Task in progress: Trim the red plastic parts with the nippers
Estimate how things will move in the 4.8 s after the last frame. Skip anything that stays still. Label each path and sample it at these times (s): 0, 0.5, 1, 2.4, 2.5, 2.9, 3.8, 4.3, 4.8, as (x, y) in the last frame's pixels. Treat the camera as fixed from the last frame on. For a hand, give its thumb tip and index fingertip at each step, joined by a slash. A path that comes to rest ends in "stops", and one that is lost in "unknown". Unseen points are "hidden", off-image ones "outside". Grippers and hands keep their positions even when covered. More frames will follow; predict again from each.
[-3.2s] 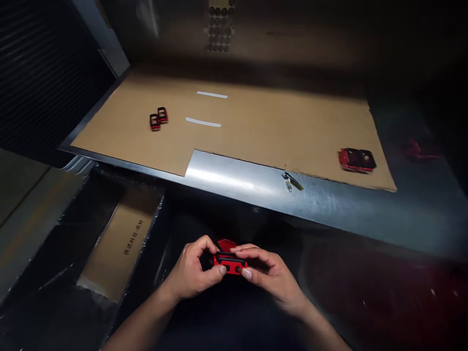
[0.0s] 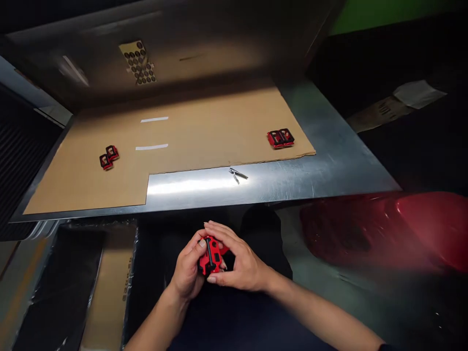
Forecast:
red and black plastic frame: (214, 253) (222, 256) (221, 269) (218, 268) (216, 264) (215, 272) (211, 275) stops
red and black plastic frame: (204, 261) (204, 267) (205, 277) (196, 293) (195, 294) (200, 283) (197, 284) (198, 284) (202, 285)
left hand: (209, 240)/(215, 233) (216, 269)/(215, 253) (222, 291)/(213, 252) (203, 271)/(205, 252) (198, 265)/(206, 256) (219, 287)/(211, 252) (221, 293)/(201, 247) (215, 286)/(195, 248) (215, 283)/(194, 256)
right hand: (210, 280)/(207, 230) (219, 276)/(214, 230) (219, 301)/(212, 240) (219, 276)/(217, 275) (219, 277)/(216, 276) (219, 282)/(215, 283) (219, 280)/(209, 278) (226, 271)/(214, 263) (211, 289)/(214, 282)

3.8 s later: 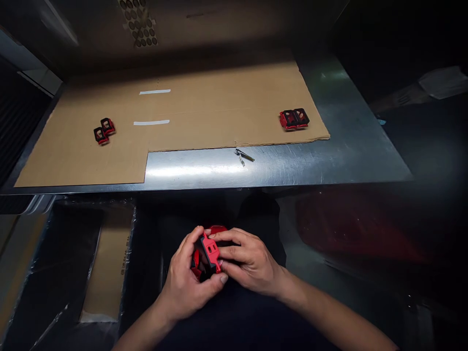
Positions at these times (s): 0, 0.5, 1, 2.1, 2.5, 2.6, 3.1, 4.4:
red and black plastic frame: (209, 253) (210, 253) (212, 253) (219, 262) (219, 263) (219, 263) (217, 260) (212, 261)
red and black plastic frame: (196, 261) (198, 261) (202, 262) (204, 268) (201, 267) (201, 267) (199, 263) (201, 267)
left hand: (220, 270)/(201, 227) (215, 264)/(196, 226) (214, 261)/(195, 234) (230, 285)/(198, 234) (230, 291)/(195, 230) (230, 294)/(195, 230) (227, 289)/(193, 227) (216, 272)/(211, 235)
right hand: (219, 258)/(210, 256) (227, 250)/(216, 242) (211, 266)/(213, 260) (231, 258)/(218, 247) (228, 258)/(214, 249) (228, 258)/(213, 250) (225, 253)/(211, 249) (211, 268)/(214, 262)

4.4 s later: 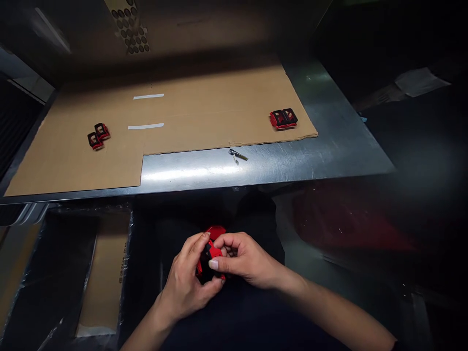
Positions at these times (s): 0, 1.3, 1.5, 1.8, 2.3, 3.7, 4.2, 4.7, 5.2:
red and black plastic frame: (211, 259) (199, 255) (202, 259) (205, 261) (215, 264) stops
red and black plastic frame: (200, 267) (187, 263) (189, 266) (192, 267) (199, 269) stops
small metal nippers: (238, 155) (238, 155) (238, 155) (237, 158) (232, 266) (233, 269) stops
left hand: (215, 271)/(208, 234) (208, 273)/(188, 232) (210, 275)/(192, 233) (211, 278)/(197, 234) (219, 280)/(209, 235) (221, 279)/(212, 236) (220, 278)/(213, 236) (218, 274)/(212, 236) (217, 274)/(211, 235)
right hand: (209, 266)/(213, 261) (230, 187)/(231, 181) (232, 166)/(242, 153) (238, 162)/(242, 156) (240, 282)/(237, 276) (236, 287)/(234, 280) (235, 288)/(233, 280) (235, 285)/(232, 278) (233, 284)/(230, 280)

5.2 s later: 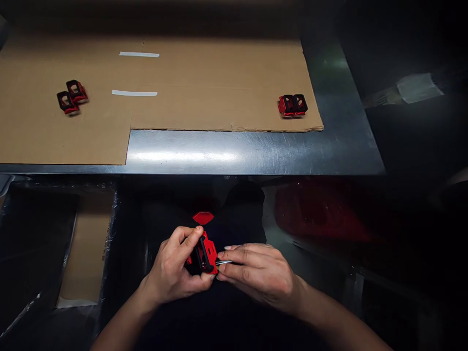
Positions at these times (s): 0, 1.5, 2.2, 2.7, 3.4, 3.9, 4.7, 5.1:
red and black plastic frame: (207, 253) (193, 251) (194, 251) (194, 247) (198, 228) (190, 235) (106, 206) hidden
red and black plastic frame: (189, 261) (177, 257) (180, 256) (179, 255) (181, 250) (169, 243) hidden hidden
small metal nippers: (224, 262) (236, 141) stops
left hand: (206, 262)/(204, 225) (202, 269)/(180, 235) (205, 268)/(183, 225) (206, 271)/(185, 222) (201, 260)/(182, 216) (186, 245)/(181, 237) (107, 202)/(106, 204) unknown
right hand: (224, 276)/(221, 271) (214, 225)/(206, 220) (206, 270)/(195, 261) (205, 273)/(199, 256) (213, 239)/(209, 225) (201, 236)/(195, 224) (203, 210)/(207, 207) (196, 211)/(200, 208)

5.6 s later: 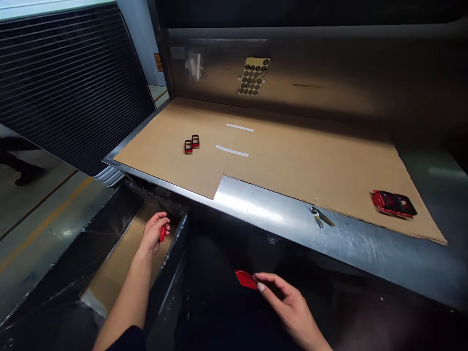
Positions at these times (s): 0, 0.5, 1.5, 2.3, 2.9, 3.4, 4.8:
red and black plastic frame: hidden (268, 296) (279, 320) (288, 319) (284, 313) (281, 314) (292, 323)
right hand: (258, 284)/(254, 277) (266, 319)/(274, 305) outside/(290, 312) (297, 338)/(293, 335) (294, 332)/(289, 332) (289, 330)/(286, 333) (314, 344)/(296, 326)

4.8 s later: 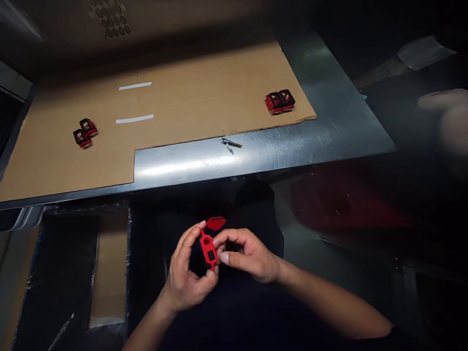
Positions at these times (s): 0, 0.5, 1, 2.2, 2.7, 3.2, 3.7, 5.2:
left hand: (209, 260)/(200, 227) (209, 258)/(187, 229) (209, 253)/(189, 242) (216, 262)/(195, 223) (211, 267)/(211, 223) (213, 259)/(196, 239) (215, 257)/(206, 243) (215, 262)/(205, 238)
right hand: (219, 256)/(210, 251) (218, 256)/(210, 245) (209, 258)/(204, 244) (214, 245)/(210, 240) (214, 253)/(208, 257) (215, 250)/(207, 241) (214, 248)/(207, 251) (221, 252)/(213, 261)

